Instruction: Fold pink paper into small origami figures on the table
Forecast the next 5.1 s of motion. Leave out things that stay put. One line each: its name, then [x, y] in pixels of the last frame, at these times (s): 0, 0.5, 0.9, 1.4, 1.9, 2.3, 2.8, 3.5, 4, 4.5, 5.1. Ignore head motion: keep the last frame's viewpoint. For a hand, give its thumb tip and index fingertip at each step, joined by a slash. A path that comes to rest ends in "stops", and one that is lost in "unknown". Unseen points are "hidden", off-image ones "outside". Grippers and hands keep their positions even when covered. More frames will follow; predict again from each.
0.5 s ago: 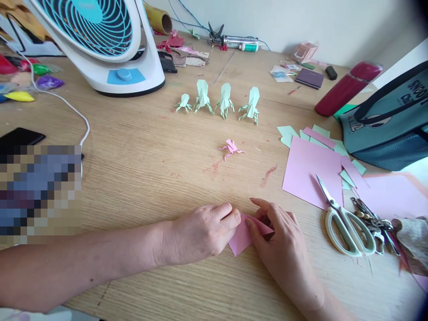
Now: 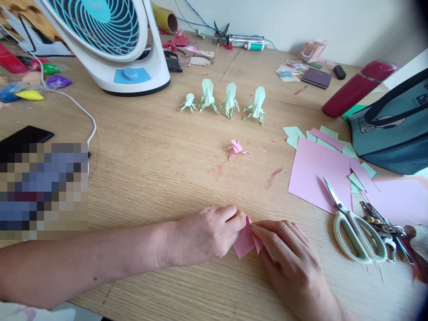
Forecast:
left hand: [234, 231]/[238, 225] [234, 228]/[235, 227] [239, 235]/[240, 234] [241, 242]/[246, 240] [241, 244]/[244, 243] [241, 244]/[244, 244] [241, 245]/[243, 246] [239, 249]/[240, 248] [237, 248]/[235, 249] stops
right hand: [261, 240]/[247, 233] [270, 252]/[247, 239] [272, 251]/[247, 237] [271, 253]/[250, 241] [269, 251]/[254, 244] [267, 249]/[253, 245] [268, 249]/[252, 245] [268, 250]/[252, 246] [266, 247]/[250, 231] [263, 246]/[245, 225] [263, 244]/[244, 224]

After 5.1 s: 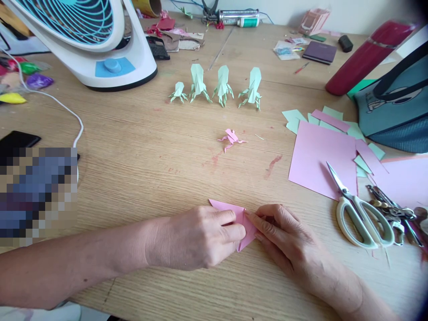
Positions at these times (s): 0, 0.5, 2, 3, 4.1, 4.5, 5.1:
left hand: [233, 242]/[232, 244] [236, 239]/[235, 240] [241, 241]/[253, 238] [236, 238]/[255, 229] [235, 241]/[256, 231] [227, 241]/[254, 235] [237, 275]/[258, 240]
right hand: [262, 236]/[241, 217] [263, 234]/[241, 221] [261, 235]/[244, 217] [267, 241]/[243, 224] [286, 263]/[278, 270] [282, 240]/[269, 240] [278, 239]/[261, 236]

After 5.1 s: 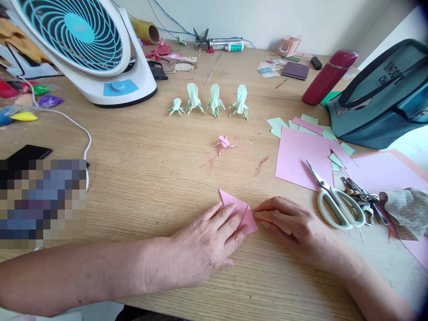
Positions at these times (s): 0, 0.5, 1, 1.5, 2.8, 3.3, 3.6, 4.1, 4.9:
left hand: [235, 260]/[251, 227] [236, 271]/[258, 230] [237, 202]/[243, 182] [244, 205]/[235, 198] [243, 203]/[247, 205] [244, 211]/[242, 217] [246, 217]/[248, 224] [245, 206]/[247, 192] [244, 217]/[249, 220]
right hand: [267, 224]/[254, 223] [266, 225]/[258, 228] [262, 224]/[253, 228] [261, 224]/[250, 225] [262, 224]/[254, 228] [265, 220]/[252, 215] stops

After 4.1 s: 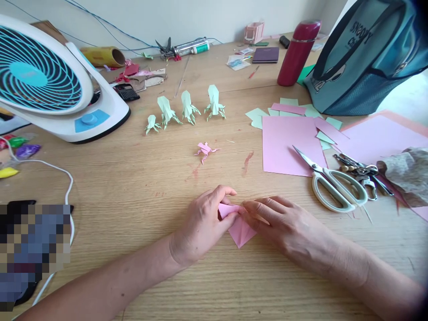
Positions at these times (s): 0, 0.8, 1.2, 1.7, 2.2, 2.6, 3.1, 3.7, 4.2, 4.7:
left hand: [237, 212]/[235, 198] [235, 227]/[242, 228] [238, 227]/[242, 228] [241, 237]/[246, 238] [232, 241]/[239, 239] [230, 241]/[238, 240] [225, 245]/[239, 240] [224, 248]/[243, 241] [226, 245]/[243, 242] [217, 222]/[237, 217]
right hand: [257, 227]/[243, 219] [257, 224]/[246, 218] [257, 219]/[242, 214] [252, 232]/[237, 219] [255, 234]/[239, 226] [257, 235]/[242, 231] [259, 236]/[241, 230] [263, 243]/[249, 241] [261, 262]/[244, 254] [260, 257]/[242, 256]

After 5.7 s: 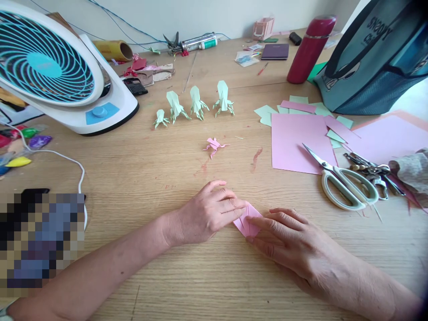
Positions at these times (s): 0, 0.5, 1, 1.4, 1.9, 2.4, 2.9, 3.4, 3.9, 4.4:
pink paper being folded: [247, 220] [247, 222] [245, 224] [243, 224] [243, 225] [243, 224] [242, 224] [243, 223] [242, 206] [223, 179]
left hand: [233, 213]/[249, 211] [231, 216]/[250, 213] [231, 215]/[252, 212] [227, 212]/[240, 217] [228, 216]/[243, 214] [222, 219]/[242, 216] [220, 224]/[242, 219] [219, 224]/[239, 223] [250, 271]/[261, 213] [233, 208]/[237, 185]
right hand: [271, 246]/[247, 247] [269, 248]/[253, 250] [260, 236]/[244, 227] [255, 227]/[237, 214] [254, 228]/[239, 217] [254, 227]/[239, 212] [254, 227]/[240, 213] [259, 226]/[243, 211] [275, 201]/[261, 187] [305, 10]/[330, 1]

